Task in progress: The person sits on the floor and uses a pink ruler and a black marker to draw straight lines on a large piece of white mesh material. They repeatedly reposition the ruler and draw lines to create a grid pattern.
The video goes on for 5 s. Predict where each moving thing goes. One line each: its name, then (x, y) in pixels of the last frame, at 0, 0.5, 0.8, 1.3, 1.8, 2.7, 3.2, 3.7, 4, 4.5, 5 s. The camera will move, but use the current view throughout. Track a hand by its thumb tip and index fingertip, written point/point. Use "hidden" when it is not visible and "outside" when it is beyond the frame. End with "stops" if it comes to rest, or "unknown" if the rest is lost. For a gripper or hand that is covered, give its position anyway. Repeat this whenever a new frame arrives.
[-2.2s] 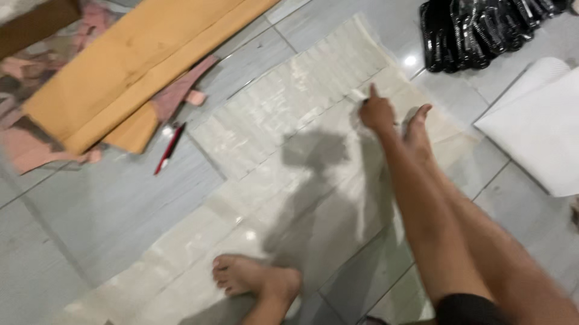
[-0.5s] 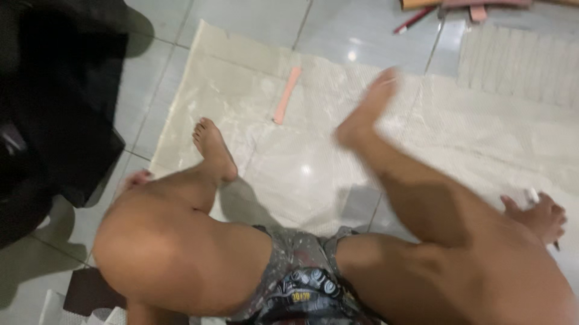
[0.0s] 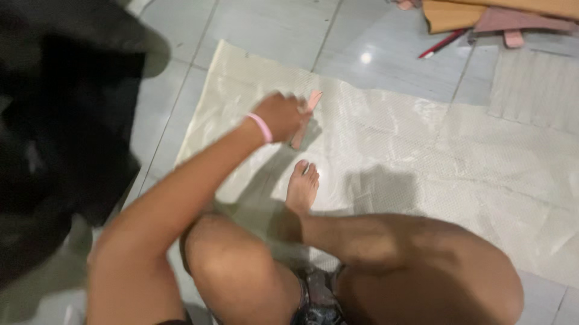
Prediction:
pink ruler-like template strip: (306, 117) (271, 129) (248, 113) (258, 112) (258, 112) (256, 110) (257, 107) (302, 133) (319, 155) (335, 163) (335, 165)
black marker with white cap: (482, 273) (420, 272) (433, 278) (320, 173) (249, 165) (283, 124) (281, 120) (310, 150) (323, 173) (334, 195) (333, 193)
left hand: (294, 130)/(307, 115) (267, 142)/(282, 124) (236, 127)/(256, 112) (226, 111)/(230, 86) (228, 111)/(234, 84) (226, 108)/(233, 86) (225, 106)/(232, 83) (226, 106)/(233, 85) (227, 108)/(233, 88) (227, 104)/(232, 86) (225, 102)/(229, 85)
right hand: (420, 234)/(441, 222) (403, 261)/(421, 250) (414, 259)/(426, 256) (314, 181)/(320, 164) (239, 166)/(243, 148) (249, 127)/(267, 103) (249, 123)/(254, 102) (284, 139)/(301, 127) (302, 161)/(325, 152) (317, 179)/(341, 175) (318, 178)/(340, 172)

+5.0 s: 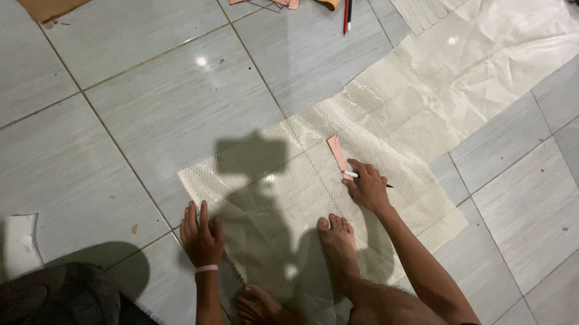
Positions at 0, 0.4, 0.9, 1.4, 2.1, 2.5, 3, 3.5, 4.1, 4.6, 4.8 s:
pink ruler-like template strip: (341, 162) (340, 161) (338, 160) (355, 165) (457, 141) (470, 126) (450, 133) (465, 203) (496, 236) (476, 227) (476, 227)
black marker with white cap: (366, 180) (366, 177) (363, 178) (381, 187) (466, 164) (475, 143) (462, 149) (469, 228) (487, 264) (472, 241) (471, 242)
left hand: (217, 217)/(203, 202) (215, 217)/(205, 202) (215, 217)/(204, 201) (252, 229)/(233, 215) (314, 302)/(322, 262) (242, 293)/(240, 262) (313, 223)/(282, 196) (285, 221)/(267, 203) (271, 219)/(251, 186) (402, 216)/(399, 194) (443, 249)/(444, 228)
right hand: (344, 183)/(351, 162) (343, 183)/(344, 163) (340, 181)/(344, 159) (374, 188)/(372, 180) (459, 162)/(459, 158) (472, 141)/(473, 136) (455, 148)/(462, 133) (462, 229)/(464, 223) (482, 262)/(490, 246) (476, 244)/(480, 236) (466, 250)/(476, 240)

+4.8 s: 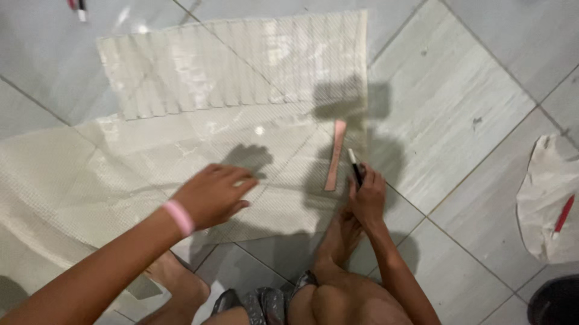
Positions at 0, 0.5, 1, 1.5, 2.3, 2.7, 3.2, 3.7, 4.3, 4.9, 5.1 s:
pink ruler-like template strip: (336, 155) (333, 153) (341, 141) (344, 141) stops
black marker with white cap: (356, 168) (374, 159) (367, 152) (374, 159) (375, 160) (375, 161) (375, 160) (380, 158) (347, 169) (358, 124) (354, 101)
left hand: (250, 205)/(259, 179) (330, 177)/(329, 132) (336, 175)/(337, 125) (343, 185)/(343, 131) (345, 184)/(346, 132) (346, 185)/(347, 132) (346, 184)/(347, 132) (344, 174)/(345, 133) (367, 160)/(355, 147) (361, 169)/(365, 148) (367, 155)/(359, 146)
right hand: (351, 179)/(362, 165) (364, 169)/(371, 153) (357, 167)/(359, 146) (366, 164)/(369, 147) (367, 163)/(370, 149) (369, 164)/(370, 150) (369, 163)/(371, 149) (373, 159)/(377, 145) (353, 176)/(342, 173) (360, 127)/(353, 127) (356, 105)/(348, 101)

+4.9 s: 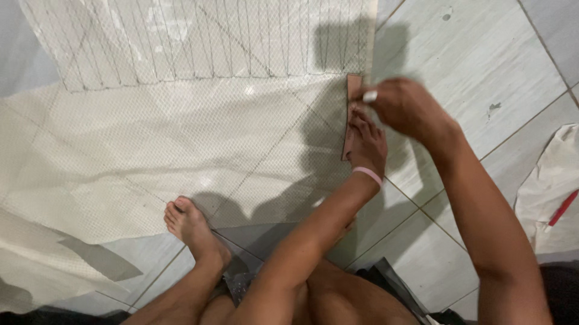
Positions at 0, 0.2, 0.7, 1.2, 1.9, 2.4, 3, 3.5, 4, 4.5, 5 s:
pink ruler-like template strip: (351, 116) (350, 115) (349, 110) (351, 117) (350, 116) (350, 117) (334, 119) (334, 118) (333, 118) (333, 118) (335, 107)
black marker with white cap: (365, 97) (364, 70) (376, 73) (368, 142) (364, 181) (386, 176) (394, 172) (395, 169) (397, 167) (397, 164) (389, 121)
left hand: (363, 147)/(370, 124) (371, 131)/(363, 121) (357, 125)/(353, 118) (343, 159)/(351, 106) (344, 158)/(349, 104) (342, 158)/(347, 105) (329, 166)/(333, 106) (328, 166)/(332, 106) (328, 165)/(330, 106) (328, 165)/(331, 108) (340, 136)/(339, 112)
right hand: (368, 102)/(359, 101) (365, 75)/(356, 70) (375, 76)/(369, 70) (374, 140)/(365, 129) (368, 182)/(356, 173) (383, 175)/(379, 168) (391, 169)/(385, 161) (392, 165)/(386, 159) (392, 163)/(388, 156) (393, 161)/(388, 153) (382, 128)/(372, 120)

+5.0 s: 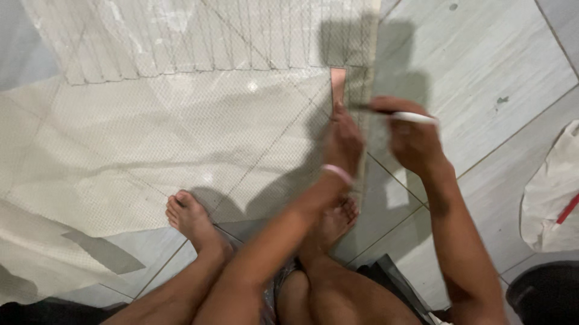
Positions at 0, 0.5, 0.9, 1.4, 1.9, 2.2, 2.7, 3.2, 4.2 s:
pink ruler-like template strip: (338, 101) (341, 102) (340, 109) (339, 97) (337, 111) (337, 112) (337, 111) (315, 111) (319, 114)
black marker with white cap: (393, 114) (330, 144) (345, 113) (354, 63) (369, 101) (364, 175) (362, 171) (380, 168) (384, 157)
left hand: (343, 130)/(342, 106) (360, 131)/(350, 108) (363, 137)/(357, 111) (357, 117)/(347, 104) (327, 142)/(336, 102) (331, 149)/(338, 98) (332, 152)/(338, 100) (311, 154)/(312, 106) (316, 160)/(317, 108)
right hand: (385, 120)/(375, 113) (334, 155)/(328, 150) (346, 116)/(337, 112) (356, 65)/(345, 61) (362, 104)/(354, 93) (362, 177)/(353, 169) (360, 171)/(354, 163) (377, 165)/(374, 159) (382, 154)/(376, 147)

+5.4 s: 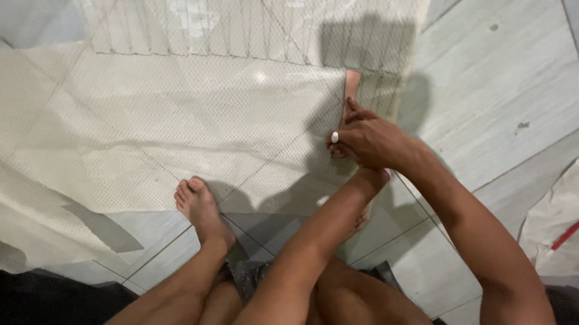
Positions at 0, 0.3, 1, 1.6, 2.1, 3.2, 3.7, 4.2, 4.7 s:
pink ruler-like template strip: (349, 105) (349, 106) (349, 98) (345, 114) (344, 114) (323, 111) stops
black marker with white cap: (334, 140) (333, 142) (370, 67) (362, 136) (350, 177) (391, 169) (392, 168) (391, 163) (393, 161)
left hand: (360, 133)/(358, 107) (357, 137)/(358, 109) (362, 120)/(355, 105) (335, 149)/(342, 106) (334, 150)/(344, 106) (315, 156)/(326, 96) (319, 161)/(329, 97) stops
right hand: (336, 153)/(331, 146) (338, 153)/(337, 150) (376, 73)/(363, 64) (368, 131)/(358, 122) (354, 182)/(344, 170) (390, 164)/(384, 157) (390, 164)/(387, 157) (390, 159)/(387, 153) (392, 156)/(389, 149)

